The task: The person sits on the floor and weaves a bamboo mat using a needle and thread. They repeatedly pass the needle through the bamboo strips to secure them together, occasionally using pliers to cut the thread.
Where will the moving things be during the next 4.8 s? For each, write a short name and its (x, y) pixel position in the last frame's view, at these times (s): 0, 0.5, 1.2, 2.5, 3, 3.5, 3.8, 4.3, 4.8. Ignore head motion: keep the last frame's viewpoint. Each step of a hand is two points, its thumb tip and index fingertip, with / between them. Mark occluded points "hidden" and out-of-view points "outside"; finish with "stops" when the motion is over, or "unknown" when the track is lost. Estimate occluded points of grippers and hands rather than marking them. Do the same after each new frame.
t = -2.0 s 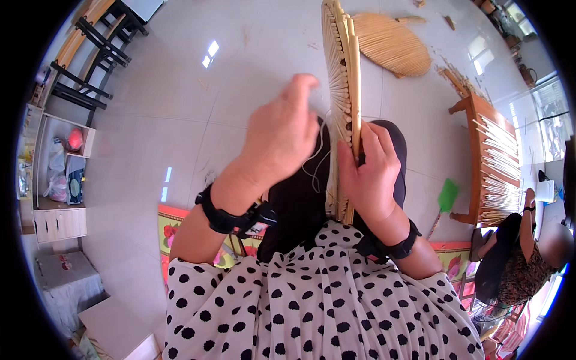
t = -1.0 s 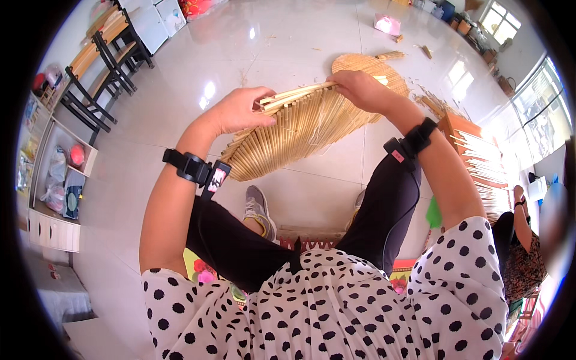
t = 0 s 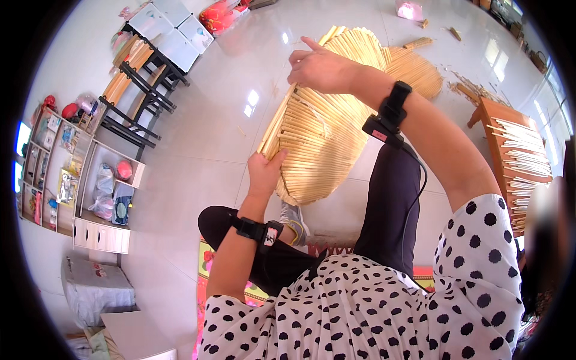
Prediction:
round woven bamboo mat: (324, 121) (318, 128) (319, 136) (346, 143) (359, 137) (346, 148) (326, 144) (326, 138) (324, 136)
dark metal pliers: hidden hidden hidden (254, 264) (254, 264) (266, 265) (238, 212) (327, 187) (337, 181)
needle with white thread: (315, 115) (308, 132) (308, 142) hidden hidden hidden hidden (344, 158) (348, 156)
left hand: (284, 150)/(283, 146) (283, 171)/(282, 171) (285, 186)/(280, 181) (224, 202)/(217, 190) (252, 245)/(248, 244) (276, 273)/(272, 270) (251, 221)/(256, 217) (332, 210)/(330, 209) (342, 205)/(337, 204)
right hand: (306, 82)/(297, 82) (299, 101)/(289, 101) (301, 122)/(282, 105) (365, 121)/(385, 138) (388, 115)/(402, 132) (369, 138)/(386, 149) (351, 144)/(369, 158) (352, 149)/(367, 167) (347, 148)/(363, 162)

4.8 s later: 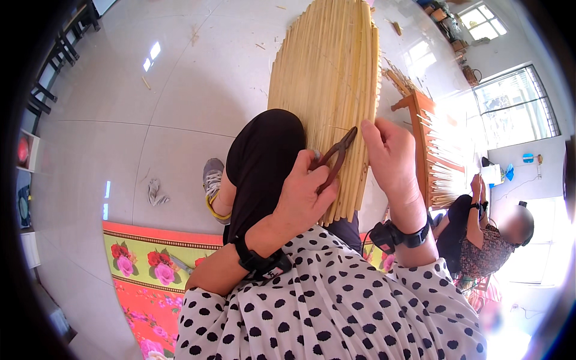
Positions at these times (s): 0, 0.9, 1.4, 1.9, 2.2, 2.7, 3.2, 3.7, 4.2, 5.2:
round woven bamboo mat: (328, 99) (323, 105) (329, 99) (332, 102) (334, 90) (324, 83) (318, 85) (323, 83) (322, 87) (312, 111)
dark metal pliers: (336, 156) (226, 141) (182, 255) hidden hidden hidden hidden hidden hidden (270, 215)
needle with white thread: (347, 129) (285, 137) (303, 146) (315, 144) (331, 136) hidden hidden hidden hidden (240, 170)
left hand: (332, 183)/(324, 182) (229, 176)/(232, 170) (188, 259)/(181, 262) (294, 161)/(300, 123) (333, 129)/(326, 132) (329, 125)/(317, 103) (330, 147)/(307, 110) (331, 150)/(305, 107) (336, 145)/(315, 109) (135, 185)/(131, 169)
right hand: (363, 122)/(367, 140) (373, 107)/(381, 129) (364, 124)/(373, 138) (350, 135)/(358, 145) (340, 165)/(342, 135) (330, 177)/(331, 141) (331, 143)/(336, 142) (343, 156)/(349, 130) (339, 142)/(334, 128) (331, 147)/(331, 133)

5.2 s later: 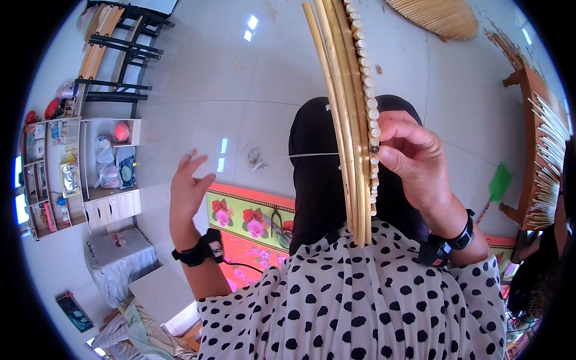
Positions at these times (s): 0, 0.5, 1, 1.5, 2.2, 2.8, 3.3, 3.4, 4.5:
round woven bamboo mat: (349, 108) (355, 103) (335, 90) (325, 73) (319, 75) (321, 77) (322, 75) (320, 71) (372, 92)
needle with white thread: (311, 155) (337, 147) (307, 149) (263, 146) (251, 151) (254, 158) (253, 159) (253, 159) (286, 172)
left hand: (207, 172)/(205, 159) (337, 151)/(341, 146) (298, 142)/(302, 157) (237, 123)/(256, 152) (223, 136)/(238, 161) (224, 134)/(240, 163) (225, 138)/(243, 164) (225, 138)/(243, 165) (341, 122)/(336, 159)
right hand: (376, 154)/(376, 135) (379, 151)/(379, 133) (359, 156)/(359, 138) (358, 155)/(358, 138) (358, 179)/(352, 153) (355, 175)/(350, 145) (359, 176)/(354, 133) (360, 175)/(353, 133) (374, 206)/(416, 134)

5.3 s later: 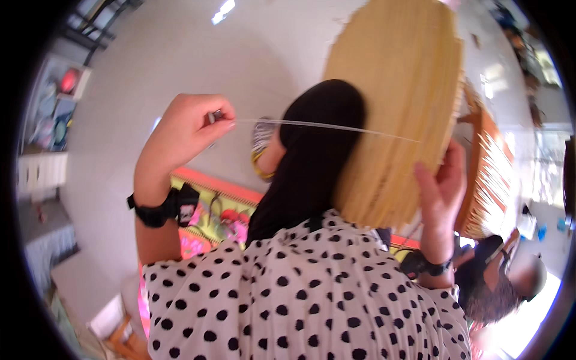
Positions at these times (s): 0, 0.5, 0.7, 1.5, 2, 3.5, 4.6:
round woven bamboo mat: (400, 112) (393, 101) (394, 104) (395, 101) (393, 104) (392, 106) (387, 103)
needle with white thread: (320, 126) (316, 169) (315, 171) (340, 166) (350, 163) (334, 175) (333, 173)
left hand: (230, 126)/(225, 124) (221, 197)/(222, 184) (218, 193)/(214, 183) (277, 178)/(282, 183) (264, 182)/(264, 186) (104, 264)/(89, 252) (111, 213)/(97, 189)
right hand: (420, 162)/(435, 135) (429, 150)/(440, 126) (433, 149)/(446, 125) (442, 149)/(454, 131) (436, 154)/(449, 130) (406, 156)/(424, 133) (410, 159)/(427, 131)

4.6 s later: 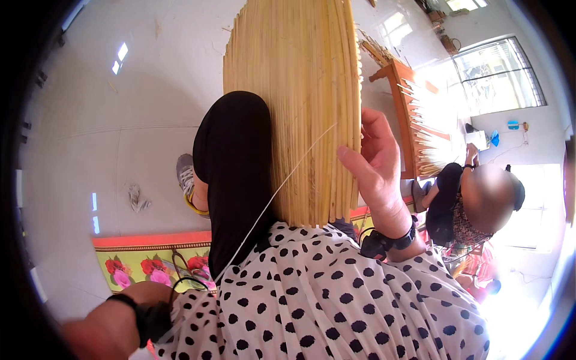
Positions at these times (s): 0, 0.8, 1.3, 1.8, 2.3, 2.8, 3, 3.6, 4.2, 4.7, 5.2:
round woven bamboo mat: (297, 99) (301, 95) (298, 93) (298, 93) (299, 92) (298, 85) (300, 80) (307, 54) (300, 53) (297, 60) (294, 54)
needle with white thread: (268, 203) (308, 127) (307, 129) (309, 130) (310, 129) (314, 126) (300, 128) (257, 135) (259, 140) (260, 145) (258, 146)
left hand: (101, 341)/(80, 335) (286, 132)/(283, 133) (284, 136)/(287, 134) (288, 140)/(294, 132) (287, 138)/(292, 134) (286, 126)/(290, 128) (277, 126)/(292, 120) (248, 132)/(263, 116) (252, 136)/(265, 126) (257, 137)/(265, 129) (255, 142)/(268, 132)
right hand: (341, 146)/(348, 110) (342, 151)/(351, 111) (343, 152)/(351, 112) (343, 152)/(351, 112) (343, 153)/(351, 111) (335, 160)/(342, 111) (326, 163)/(334, 110) (333, 151)/(321, 105) (322, 145)/(319, 101) (324, 151)/(316, 104) (330, 150)/(310, 103)

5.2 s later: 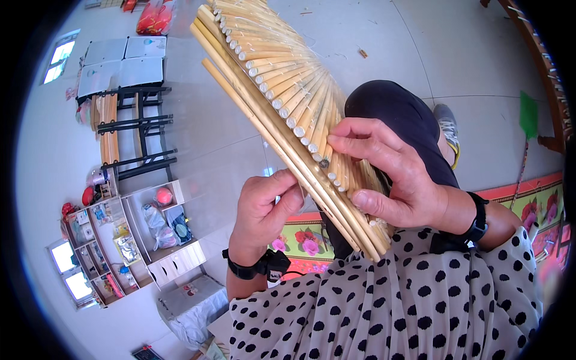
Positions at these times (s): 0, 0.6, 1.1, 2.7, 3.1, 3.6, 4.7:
round woven bamboo mat: (284, 108) (286, 104) (286, 102) (289, 99) (293, 99) (288, 97) (315, 87)
left hand: (302, 188)/(314, 174) (306, 180)/(301, 176) (298, 186)/(299, 180) (302, 175)/(300, 174) (302, 169)/(301, 168) (307, 157)/(303, 154) (302, 91)/(276, 81)
right hand: (357, 198)/(336, 140) (353, 198)/(338, 142) (353, 204)/(337, 142) (356, 196)/(342, 136) (354, 196)/(340, 134) (352, 192)/(337, 133) (390, 122)/(360, 95)

